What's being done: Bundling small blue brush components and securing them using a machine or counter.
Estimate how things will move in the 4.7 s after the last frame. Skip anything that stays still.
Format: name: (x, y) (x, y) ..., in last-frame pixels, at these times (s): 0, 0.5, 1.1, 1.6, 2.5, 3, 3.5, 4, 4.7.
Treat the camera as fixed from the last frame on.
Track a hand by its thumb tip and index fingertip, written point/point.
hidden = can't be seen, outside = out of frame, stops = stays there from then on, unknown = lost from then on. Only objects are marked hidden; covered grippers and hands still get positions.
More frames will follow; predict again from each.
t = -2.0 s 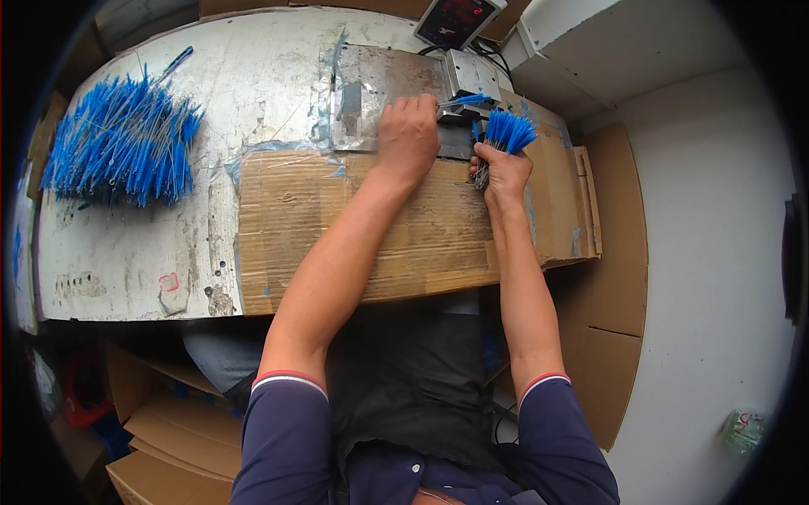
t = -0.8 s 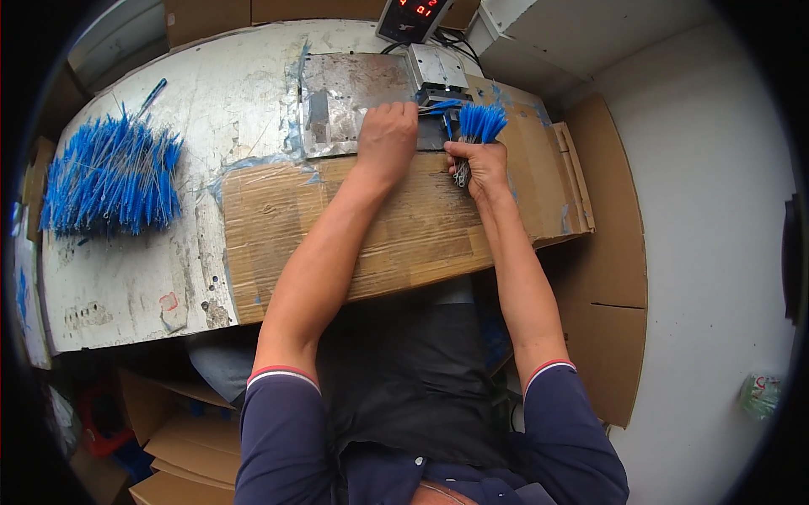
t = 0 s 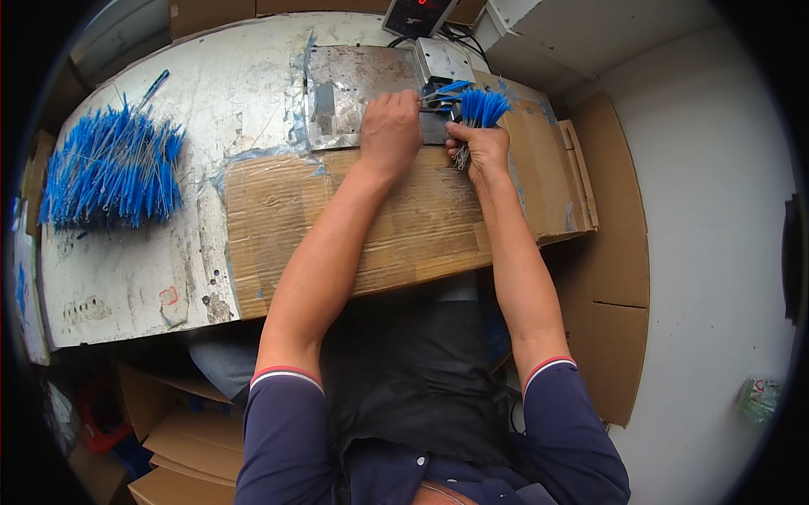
small bunch of blue wire brushes: (435, 96) (439, 103) (422, 85) (426, 86) (440, 101) (442, 105) (418, 81) (437, 97) (440, 105)
left hand: (418, 105)/(414, 103) (420, 111)/(419, 108) (404, 101)/(402, 101) (408, 97)/(404, 97) (419, 107)/(417, 106) (413, 117)/(417, 112) (402, 96)/(397, 99) (419, 106)/(415, 106) (418, 113)/(417, 111)

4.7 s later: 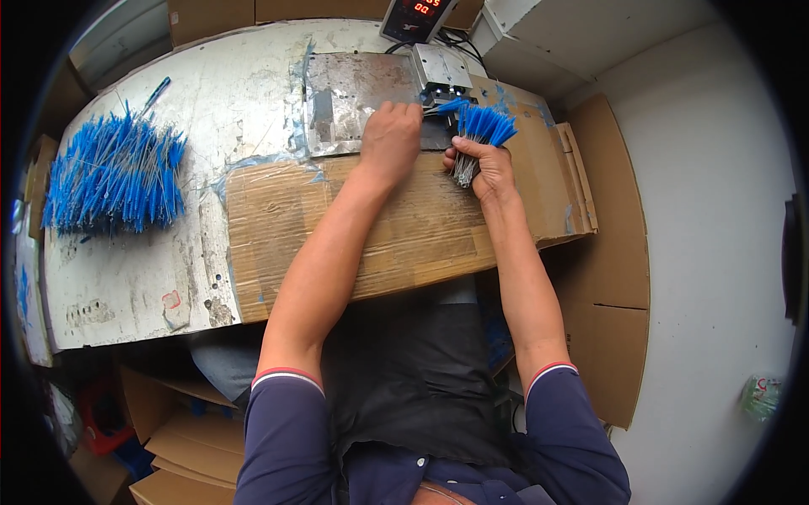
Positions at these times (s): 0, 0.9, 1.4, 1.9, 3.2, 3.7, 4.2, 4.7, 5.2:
small bunch of blue wire brushes: (437, 110) (441, 89) (432, 85) (410, 77) (434, 98) (436, 109) (424, 90) (434, 99) (434, 105)
left hand: (415, 119)/(415, 117) (432, 111)/(429, 105) (425, 110)/(420, 103) (407, 98)/(403, 97) (412, 121)/(418, 114) (412, 125)/(418, 117) (403, 111)/(406, 107) (411, 116)/(416, 109) (411, 123)/(418, 116)
right hand: (457, 138)/(459, 137) (440, 147)/(442, 140) (442, 151)/(448, 146) (450, 136)/(453, 138) (455, 141)/(460, 139) (453, 144)/(457, 146) (450, 136)/(456, 138) (454, 128)/(455, 129) (457, 143)/(464, 142)

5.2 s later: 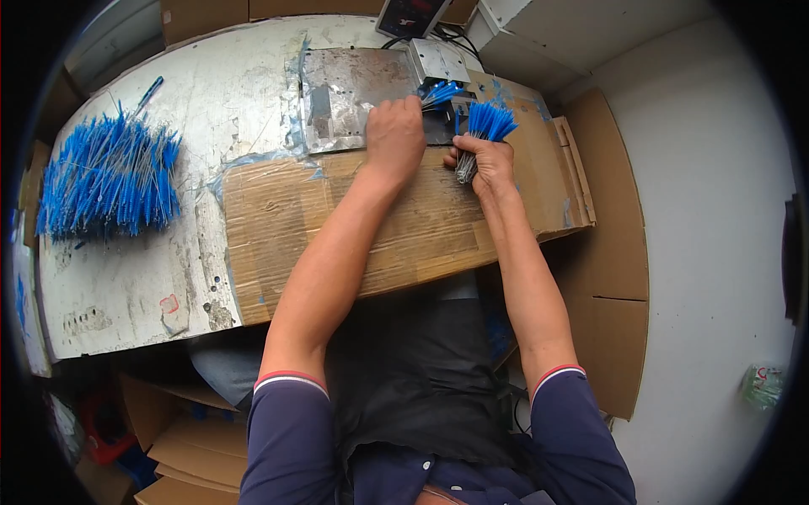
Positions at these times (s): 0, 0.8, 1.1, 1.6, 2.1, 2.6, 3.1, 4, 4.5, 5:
large bundle of blue wire brushes: (482, 135) (474, 119) (474, 123) (475, 132) (468, 136) (462, 138) (475, 129) (476, 132) (481, 135) (473, 124)
small bunch of blue wire brushes: (432, 100) (424, 84) (429, 89) (431, 97) (425, 82) (438, 85) (416, 72) (433, 93) (439, 105) (415, 77)
left hand: (409, 118)/(416, 111) (406, 102)/(404, 101) (412, 106)/(411, 104) (410, 115)/(415, 110) (413, 102)/(410, 102) (427, 103)/(424, 99) (409, 94)/(405, 94) (413, 115)/(416, 109) (415, 120)/(419, 116) (400, 99)/(396, 100)
right hand: (456, 137)/(463, 137) (446, 125)/(454, 126) (452, 120)/(455, 123) (455, 130)/(458, 132) (450, 139)/(453, 134) (441, 147)/(447, 135) (453, 133)/(457, 134) (454, 131)/(461, 130) (454, 134)/(463, 134) (445, 125)/(455, 131)

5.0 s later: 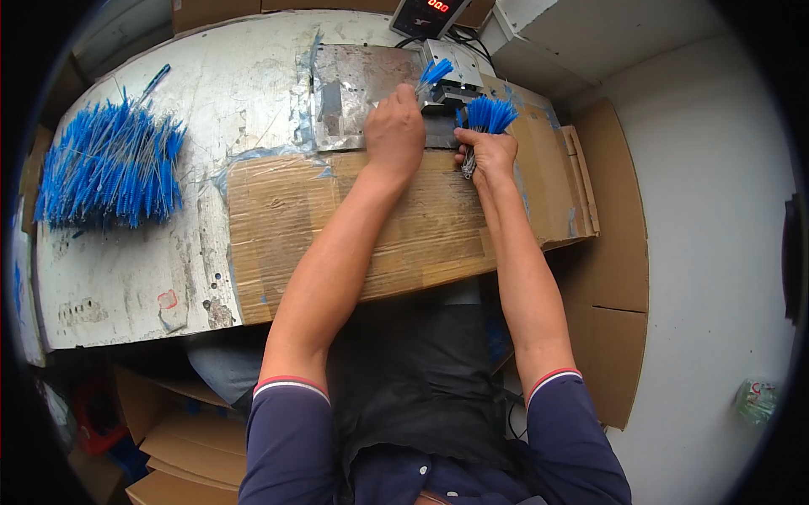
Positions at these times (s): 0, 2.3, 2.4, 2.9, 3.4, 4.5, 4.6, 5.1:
large bundle of blue wire brushes: (484, 129) (471, 147) (471, 149) (490, 146) (478, 140) (489, 131) (488, 133) (486, 138)
small bunch of blue wire brushes: (429, 78) (438, 87) (436, 87) (346, 67) (418, 80) (447, 103) (445, 101) (448, 108)
left hand: (412, 100)/(408, 100) (442, 109)/(438, 106) (444, 109)/(438, 106) (373, 79)/(368, 80) (426, 100)/(421, 97) (428, 113)/(429, 104) (427, 113)/(429, 104) (426, 118)/(430, 111)
right hand: (456, 129)/(466, 135) (449, 152)/(454, 139) (448, 152)/(453, 138) (472, 140)/(469, 143) (452, 141)/(462, 130) (468, 128)/(472, 126) (469, 130)/(473, 128) (466, 138)/(469, 138)

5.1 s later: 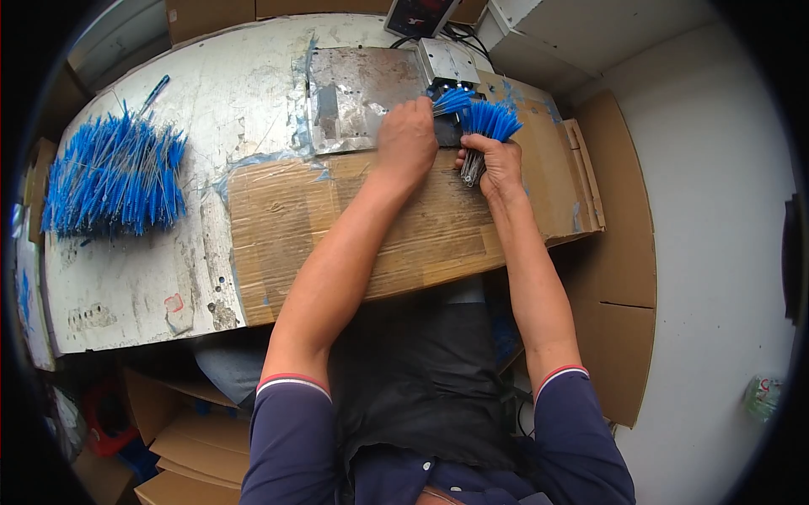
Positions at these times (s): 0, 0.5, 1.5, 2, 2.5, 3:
small bunch of blue wire brushes: (444, 106) (416, 80) (437, 100) (441, 106) (428, 87) (439, 100)
left hand: (423, 117)/(426, 110) (407, 98)/(405, 95) (423, 112)/(420, 105) (417, 118)/(422, 111) (413, 99)/(412, 94) (418, 109)/(420, 105)

